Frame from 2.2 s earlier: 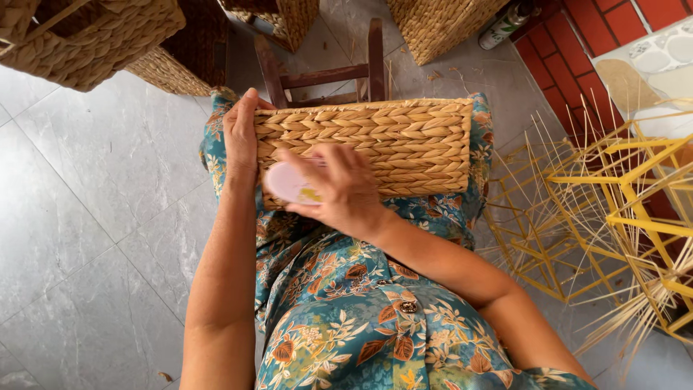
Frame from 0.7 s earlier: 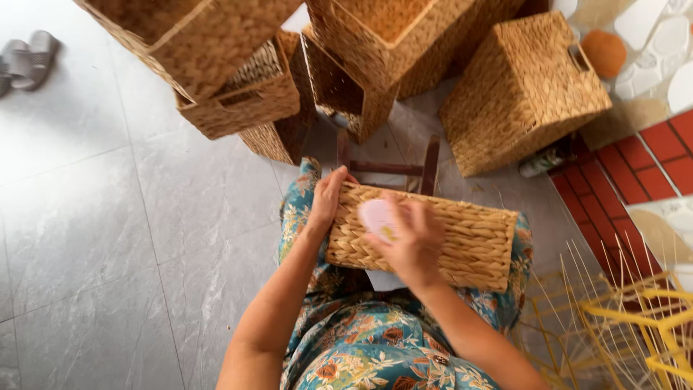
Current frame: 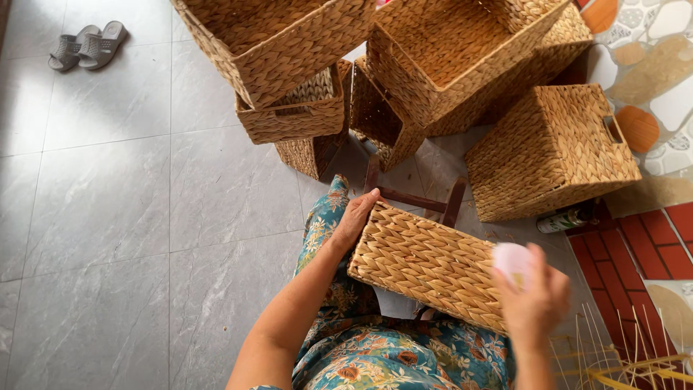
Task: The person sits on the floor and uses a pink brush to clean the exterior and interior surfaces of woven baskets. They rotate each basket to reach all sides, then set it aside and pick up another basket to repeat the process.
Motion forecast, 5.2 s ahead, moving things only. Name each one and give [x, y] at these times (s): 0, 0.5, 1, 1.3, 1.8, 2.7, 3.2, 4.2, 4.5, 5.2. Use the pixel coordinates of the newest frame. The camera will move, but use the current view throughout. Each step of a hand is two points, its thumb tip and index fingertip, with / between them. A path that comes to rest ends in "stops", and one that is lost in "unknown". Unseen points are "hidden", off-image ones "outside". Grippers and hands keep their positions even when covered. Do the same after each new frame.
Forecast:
pink scrub brush: [515, 269] [398, 236] [460, 253] [380, 227] [490, 254] [439, 251] [512, 274] [516, 313] [369, 275] [432, 266]
right hand: [491, 272]/[529, 248] [390, 253]/[408, 210] [444, 263]/[477, 230] [372, 246]/[393, 201] [468, 261]/[506, 230] [425, 262]/[457, 231] [488, 280]/[524, 253] [487, 321]/[523, 287] [363, 298]/[378, 251] [417, 280]/[451, 246]

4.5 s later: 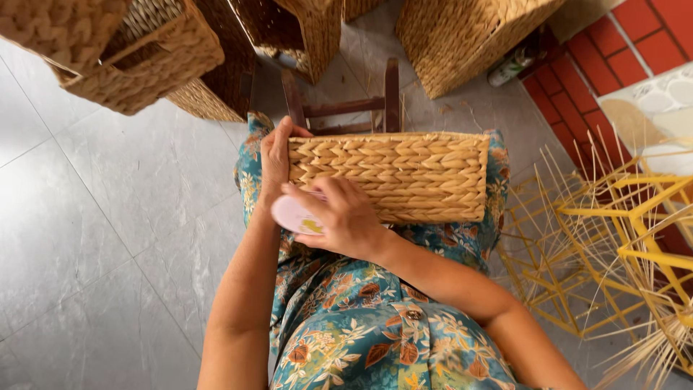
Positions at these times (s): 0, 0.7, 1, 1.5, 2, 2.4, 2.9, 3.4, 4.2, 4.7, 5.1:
pink scrub brush: [301, 214] [366, 177] [372, 164] [338, 165] [489, 153] [297, 194] [472, 184] [329, 218] [336, 181] [367, 164] [394, 153]
right hand: [307, 239]/[297, 188] [358, 197]/[377, 148] [366, 186]/[383, 134] [331, 182]/[351, 133] [460, 167]/[497, 123] [301, 213]/[302, 161] [446, 198]/[474, 154] [333, 241]/[323, 193] [334, 204]/[343, 151] [352, 180]/[376, 132] [381, 172]/[401, 125]

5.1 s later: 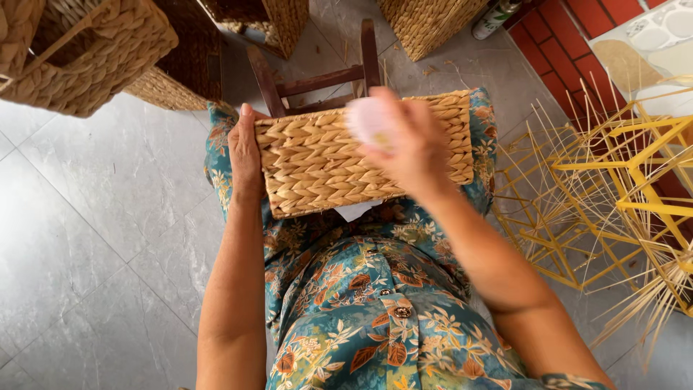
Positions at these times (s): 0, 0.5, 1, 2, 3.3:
pink scrub brush: [375, 127] [299, 176] [472, 144] [411, 168] [474, 154]
left hand: [244, 110]/[272, 129] [243, 109]/[270, 126] [242, 110]/[268, 127] [246, 108]/[273, 126] [476, 99]/[446, 104]
right hand: [363, 149]/[378, 95] [302, 197]/[308, 142] [442, 160]/[483, 110] [396, 183]/[422, 139] [480, 146]/[487, 124]

